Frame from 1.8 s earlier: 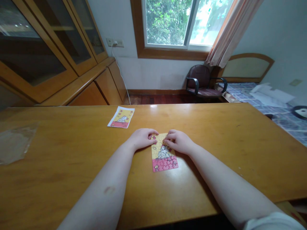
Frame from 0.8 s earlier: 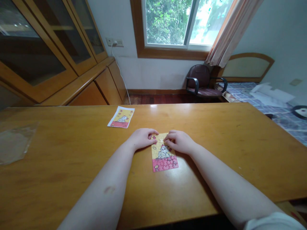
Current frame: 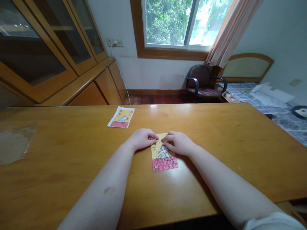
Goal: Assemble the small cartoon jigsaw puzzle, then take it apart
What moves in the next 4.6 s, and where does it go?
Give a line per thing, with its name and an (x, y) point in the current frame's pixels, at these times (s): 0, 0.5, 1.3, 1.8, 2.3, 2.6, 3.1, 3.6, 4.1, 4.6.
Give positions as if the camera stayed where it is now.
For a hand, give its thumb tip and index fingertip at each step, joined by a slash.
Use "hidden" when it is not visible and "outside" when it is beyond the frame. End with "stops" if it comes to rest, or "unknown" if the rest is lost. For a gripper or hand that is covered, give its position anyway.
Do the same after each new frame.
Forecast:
right hand: (164, 144)/(161, 142) (165, 141)/(163, 139) (167, 140)/(164, 139) (168, 141)/(163, 139) (171, 139)/(168, 139) (167, 142)/(165, 142) (164, 145)/(160, 143) (162, 157)/(158, 141) (163, 152)/(160, 139) (162, 152)/(159, 138)

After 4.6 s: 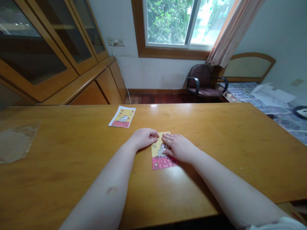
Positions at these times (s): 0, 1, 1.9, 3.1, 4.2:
small yellow and pink cartoon jigsaw puzzle: (164, 150) (164, 145) (159, 136) stops
left hand: (158, 139)/(159, 138) (157, 138)/(158, 133) (160, 143)/(158, 127) (149, 130)/(145, 121) (149, 128)/(146, 121)
right hand: (163, 152)/(160, 137) (162, 148)/(161, 134) (160, 143)/(161, 128) (170, 131)/(172, 121) (174, 126)/(172, 123)

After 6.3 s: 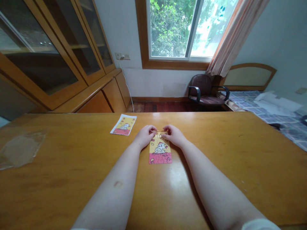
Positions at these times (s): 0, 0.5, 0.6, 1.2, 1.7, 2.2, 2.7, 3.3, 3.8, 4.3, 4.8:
left hand: (155, 132)/(156, 132) (159, 138)/(159, 134) (158, 138)/(159, 135) (154, 131)/(157, 131) (156, 132)/(156, 132) (154, 131)/(156, 131) (161, 143)/(161, 134) (161, 144)/(156, 134) (161, 144)/(156, 134) (161, 146)/(157, 134) (161, 147)/(157, 135)
right hand: (162, 136)/(163, 131) (160, 140)/(161, 137) (161, 139)/(161, 137) (165, 131)/(164, 129) (161, 139)/(161, 136) (162, 139)/(163, 136) (164, 131)/(165, 129) (161, 141)/(163, 138) stops

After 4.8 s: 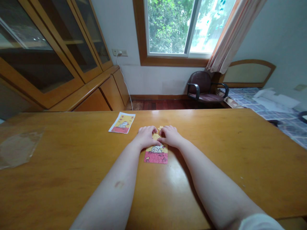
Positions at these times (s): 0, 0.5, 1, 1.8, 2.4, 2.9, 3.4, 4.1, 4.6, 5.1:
left hand: (161, 145)/(156, 133) (161, 145)/(158, 133) (154, 133)/(156, 132) (158, 137)/(157, 135) (159, 134)/(158, 133) (154, 128)/(156, 127) (157, 130)/(160, 128) (162, 144)/(161, 137) (162, 144)/(160, 137) (160, 140)/(158, 138)
right hand: (158, 140)/(160, 136) (158, 139)/(160, 136) (159, 137)/(160, 135) (160, 136)/(161, 135) (160, 135)/(161, 135) (159, 138)/(160, 134) (162, 130)/(163, 133) stops

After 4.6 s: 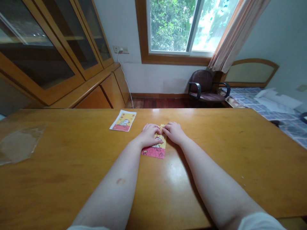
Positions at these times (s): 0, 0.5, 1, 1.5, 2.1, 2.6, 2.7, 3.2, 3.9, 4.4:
left hand: (163, 143)/(161, 136) (161, 138)/(159, 136) (159, 133)/(159, 132) (156, 128)/(159, 127) (159, 129)/(159, 127) (155, 126)/(155, 126) (154, 126)/(155, 125) (153, 126)/(155, 125) (152, 124)/(154, 124) (150, 122)/(152, 122)
right hand: (162, 129)/(165, 133) (162, 130)/(164, 135) (160, 135)/(160, 134) (163, 129)/(162, 128) (158, 133)/(161, 133) (161, 131)/(164, 132) (159, 135)/(161, 132) (157, 147)/(157, 138) (152, 159)/(147, 139) (152, 155)/(149, 147)

